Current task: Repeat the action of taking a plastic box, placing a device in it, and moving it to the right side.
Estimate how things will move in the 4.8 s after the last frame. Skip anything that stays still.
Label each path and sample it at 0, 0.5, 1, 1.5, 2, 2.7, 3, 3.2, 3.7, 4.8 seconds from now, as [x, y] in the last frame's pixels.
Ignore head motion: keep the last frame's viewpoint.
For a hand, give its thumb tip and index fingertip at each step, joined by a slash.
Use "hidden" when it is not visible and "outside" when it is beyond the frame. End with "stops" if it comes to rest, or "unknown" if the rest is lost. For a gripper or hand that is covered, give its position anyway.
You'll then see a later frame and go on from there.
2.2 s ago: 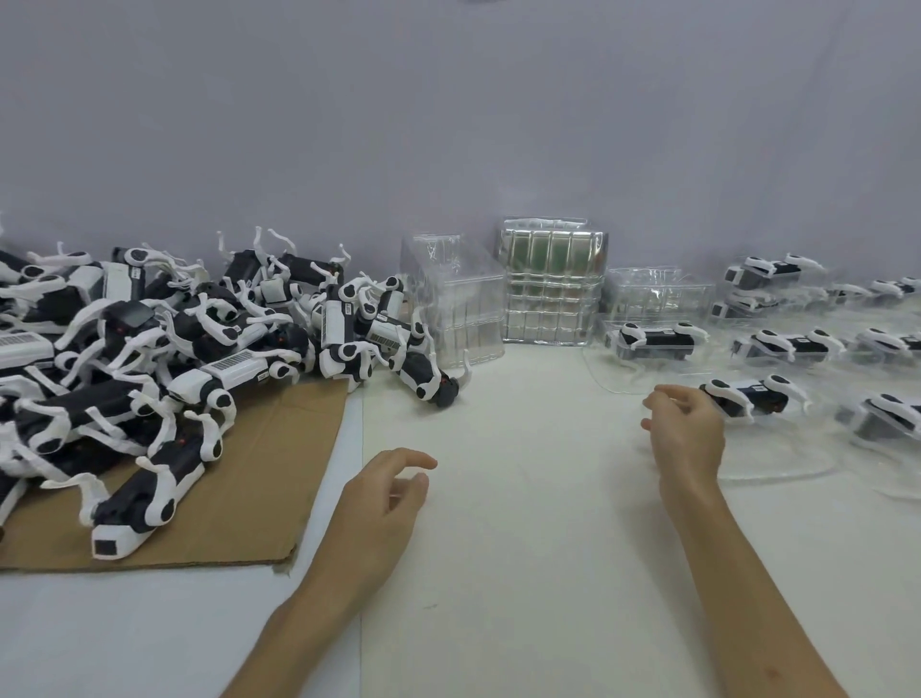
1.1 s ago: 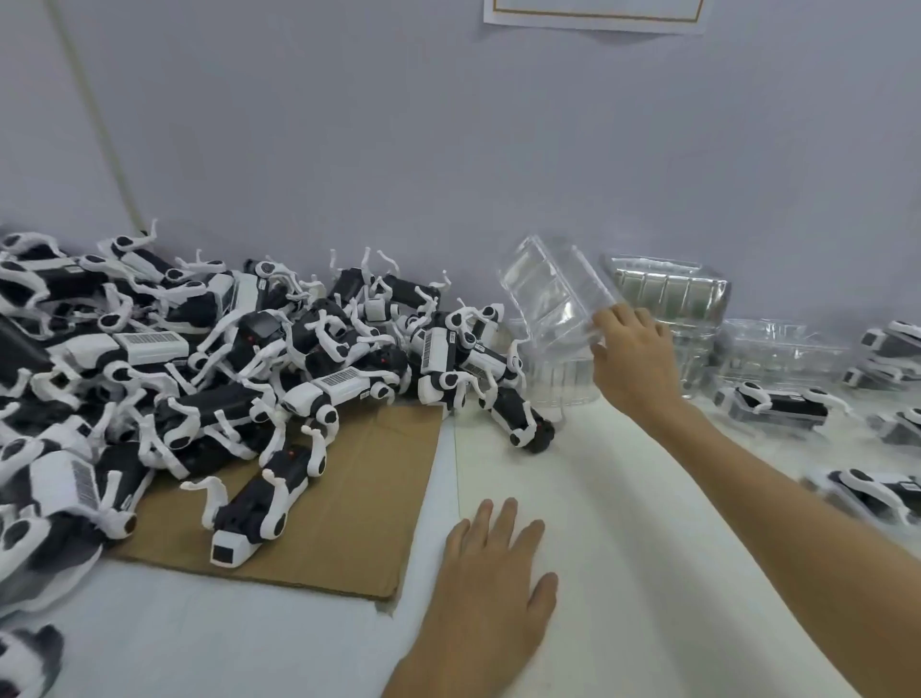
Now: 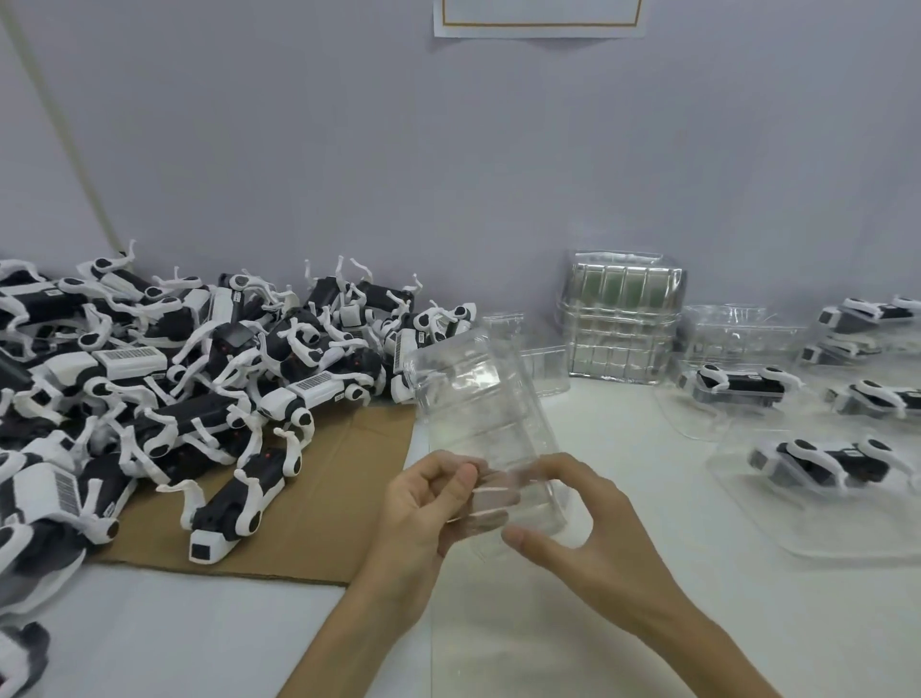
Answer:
clear plastic box: [485, 429] [514, 431] [484, 426] [475, 457] [484, 463] [487, 452] [523, 528] [518, 560] [511, 571] [511, 569]
clear plastic box: hidden hidden [626, 394] [537, 296] [499, 303] [514, 315] stops
black and white robot dog: [488, 408] [488, 408] [488, 408] [488, 408] [488, 408] [488, 408] [488, 408] [488, 408] [487, 409] [460, 434]
left hand: [484, 465]/[489, 470] [498, 465]/[507, 478] [435, 448]/[449, 454] [402, 484]/[413, 473] [395, 484]/[410, 477] [419, 490]/[424, 488] [394, 456]/[412, 455] [456, 476]/[469, 463] [438, 508]/[454, 477] [420, 430]/[417, 423]
right hand: [508, 534]/[515, 480] [528, 488]/[542, 470] [620, 443]/[623, 423] [534, 338]/[555, 300] [493, 318]/[513, 291] [539, 478]/[536, 442] [575, 470]/[545, 470] [552, 487]/[535, 490] [481, 426]/[485, 408] [514, 489]/[529, 379]

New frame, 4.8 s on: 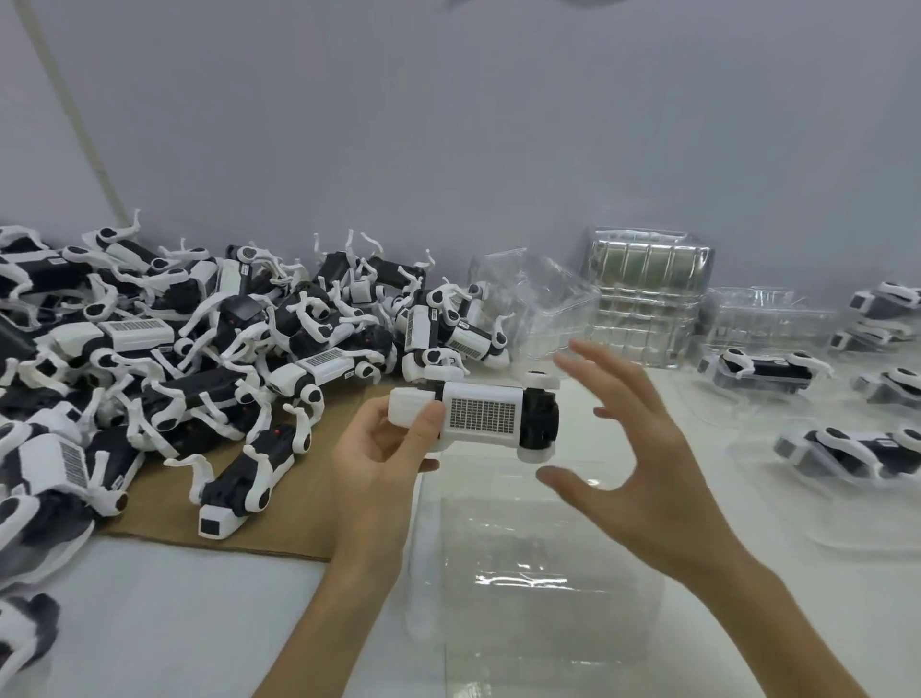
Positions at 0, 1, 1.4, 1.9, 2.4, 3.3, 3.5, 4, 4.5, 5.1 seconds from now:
clear plastic box: [532, 564] [532, 564] [538, 547] [541, 541] [527, 485] [537, 455] [534, 454] [532, 448] [562, 486] [641, 411]
black and white robot dog: [478, 414] [535, 455] [518, 469] [520, 485] [516, 453] [520, 428] [518, 429] [518, 425] [552, 459] [642, 389]
left hand: [438, 409]/[433, 401] [440, 452]/[461, 442] [440, 435]/[469, 448] [468, 469]/[459, 433] [446, 432]/[434, 407] [498, 482]/[451, 399] [503, 481]/[452, 415] [504, 471]/[439, 407] [479, 455]/[459, 418] [477, 466]/[491, 451]
right hand: [535, 473]/[555, 357] [581, 422]/[578, 424] [558, 441]/[556, 448] [570, 439]/[567, 416] [582, 452]/[567, 419] [579, 431]/[600, 379] [572, 434]/[597, 381] [578, 430]/[600, 388] [554, 457]/[559, 387] [600, 420]/[588, 394]

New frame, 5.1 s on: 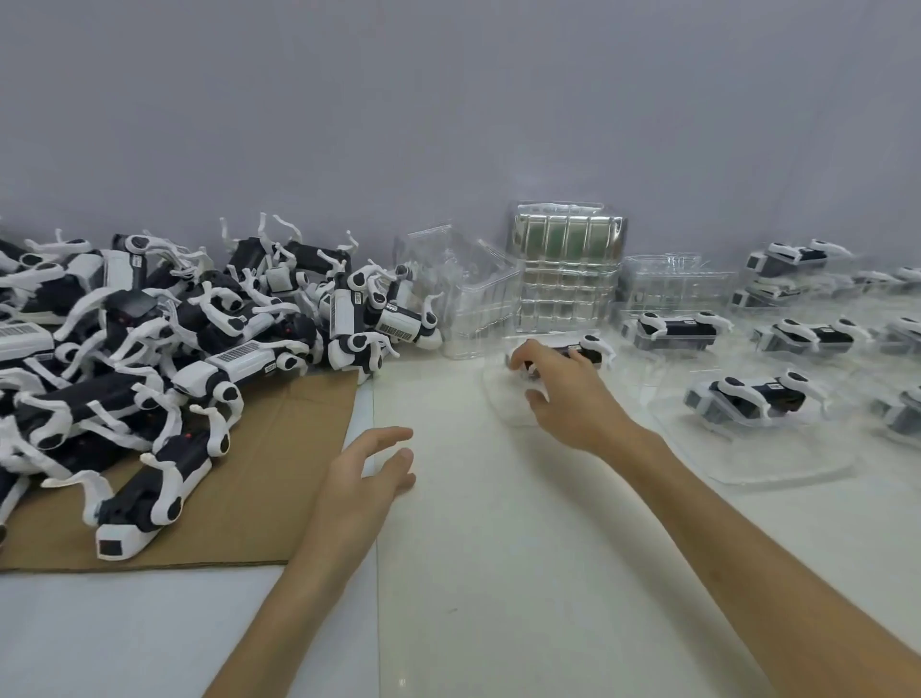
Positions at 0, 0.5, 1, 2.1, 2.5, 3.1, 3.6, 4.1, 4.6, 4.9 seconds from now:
clear plastic box: [558, 377] [610, 357] [707, 352] stops
clear plastic box: [459, 269] [459, 269] [459, 269] [456, 261] [449, 369] [427, 388] [385, 389] [437, 415] [448, 431] [448, 428]
clear plastic box: hidden hidden hidden hidden hidden hidden [498, 355] [469, 245] [458, 269] [462, 279]
black and white robot dog: [561, 355] [615, 336] [710, 332] stops
left hand: [405, 447]/[417, 431] [419, 456]/[430, 441] [417, 456]/[428, 441] [454, 491]/[463, 464] [470, 467]/[456, 430] [441, 448]/[436, 452] [370, 431]/[390, 433] [342, 455]/[341, 442] [348, 465]/[352, 434] [346, 468]/[351, 436]
right hand: [528, 390]/[515, 366] [590, 363]/[554, 335] [649, 361]/[656, 334] [472, 305]/[482, 294] [484, 380]/[491, 380] [446, 419]/[443, 403] [526, 377]/[521, 351] [505, 291]/[481, 263] [483, 293]/[467, 258] [408, 311]/[399, 312]

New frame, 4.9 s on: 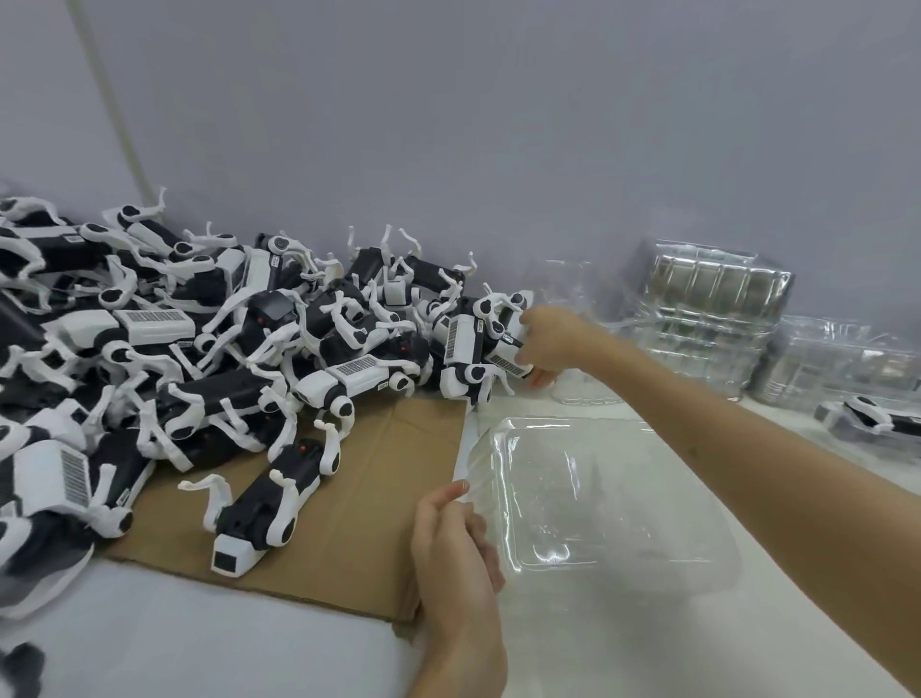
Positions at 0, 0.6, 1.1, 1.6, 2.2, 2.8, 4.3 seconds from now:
clear plastic box: [602, 507] [591, 504] [590, 512] [661, 603] [661, 603] [683, 655] [691, 677]
black and white robot dog: [512, 358] [520, 342] [620, 341] [780, 459] [775, 468] [672, 583] [676, 576]
left hand: [463, 519]/[471, 484] [455, 510]/[462, 480] [464, 492]/[465, 485] [518, 486]/[514, 448] [575, 574]/[581, 535] [544, 511]/[584, 521] [580, 568]/[605, 492]
right hand: [531, 348]/[521, 347] [519, 325]/[524, 328] [600, 297]/[589, 320] [820, 450]/[767, 416] [823, 467]/[765, 429] [652, 581]/[652, 549] [757, 531]/[674, 488]

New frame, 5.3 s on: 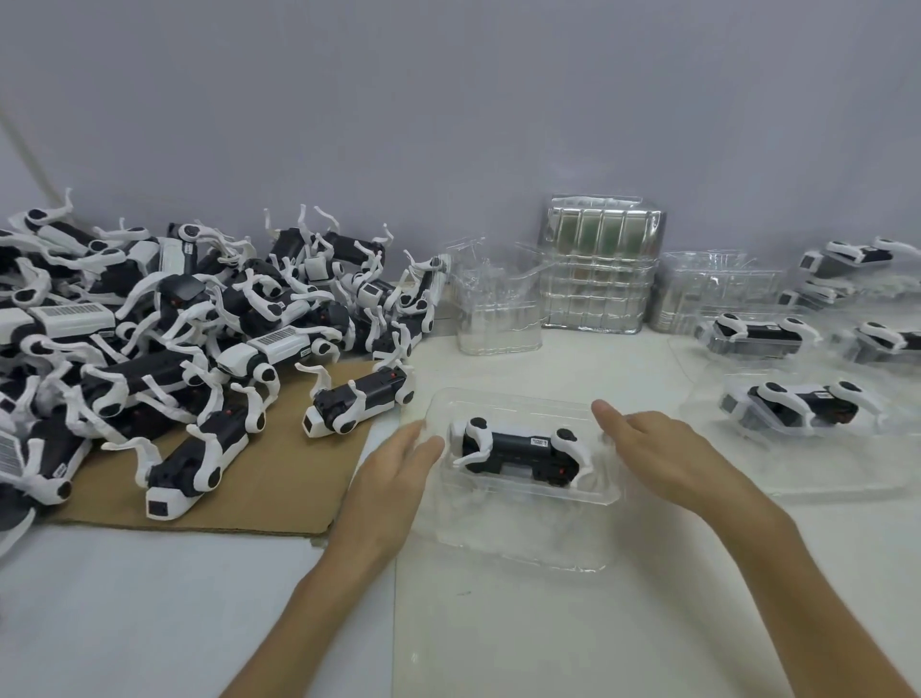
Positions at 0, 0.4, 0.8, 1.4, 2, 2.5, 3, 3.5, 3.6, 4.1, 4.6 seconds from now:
clear plastic box: [521, 478] [495, 413] [489, 405] [482, 407] [494, 409] [479, 404] [509, 429] [541, 415] [538, 405] [592, 385] [617, 351]
black and white robot dog: [520, 453] [492, 398] [485, 395] [479, 400] [489, 403] [476, 390] [505, 402] [534, 396] [528, 387] [585, 369] [619, 334]
black and white robot dog: [360, 399] [360, 399] [360, 399] [360, 399] [360, 399] [360, 399] [360, 399] [379, 404] stops
left hand: [440, 434]/[450, 415] [449, 426]/[407, 359] [458, 447]/[413, 378] [458, 444]/[396, 383] [484, 451]/[406, 379] [470, 438]/[388, 376] [437, 421]/[426, 388] [430, 426]/[407, 384] [418, 421]/[388, 379] [407, 422]/[369, 377] [410, 432]/[373, 383]
right hand: [596, 397]/[614, 457] [576, 380]/[567, 329] [562, 410]/[568, 320] [536, 407]/[557, 352] [507, 499]/[458, 449] [484, 476]/[459, 438] [525, 445]/[513, 423] [529, 432]/[511, 411] [534, 420]/[517, 398] [573, 387]/[549, 374] [621, 367]/[605, 339]

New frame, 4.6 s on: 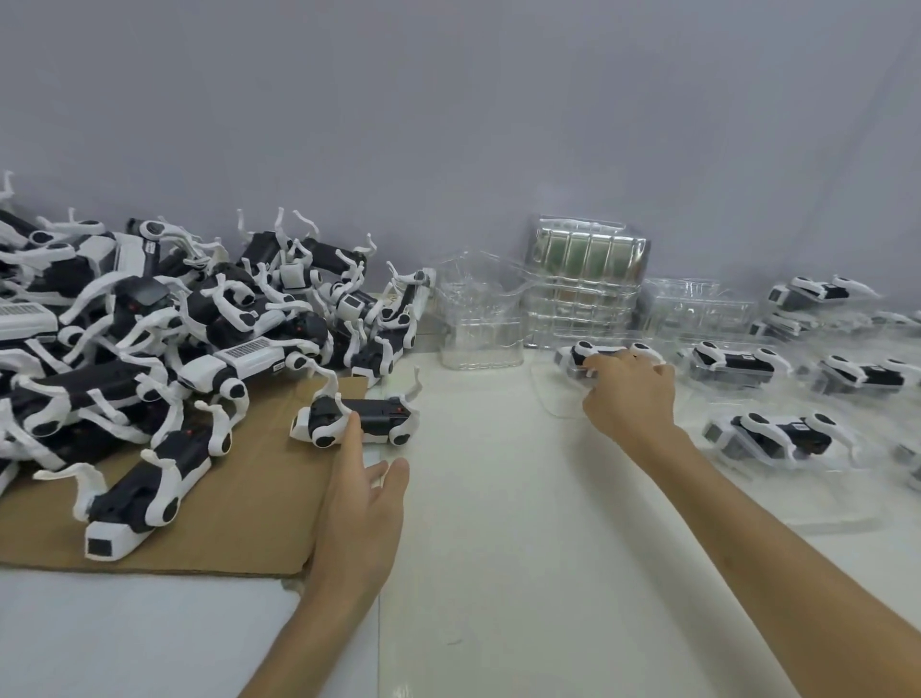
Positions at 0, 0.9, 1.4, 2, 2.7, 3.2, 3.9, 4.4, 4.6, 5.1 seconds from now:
clear plastic box: [607, 377] [676, 380] stops
clear plastic box: [481, 291] [481, 291] [481, 291] [482, 283] [508, 538] [523, 568] [510, 569] [512, 573] stops
black and white robot dog: [610, 360] [680, 360] stops
black and white robot dog: [357, 420] [357, 420] [357, 420] [357, 420] [357, 420] [357, 420] [387, 400] [405, 395] [402, 398] [526, 428]
left hand: [396, 458]/[356, 404] [398, 457]/[357, 400] [400, 458]/[362, 404] [397, 457]/[376, 405] [383, 439]/[400, 423] [420, 480]/[443, 471] [403, 443]/[426, 458] [389, 411]/[367, 384] [377, 403]/[375, 400] [422, 491]/[451, 461]
right hand: [609, 393]/[592, 363] [611, 401]/[610, 365] [567, 359]/[571, 315] [496, 329]/[503, 314] [622, 487]/[608, 503] [591, 429]/[575, 444] [409, 360]/[421, 383] [474, 325]/[470, 316] [441, 449]/[422, 349] [549, 427]/[547, 414]

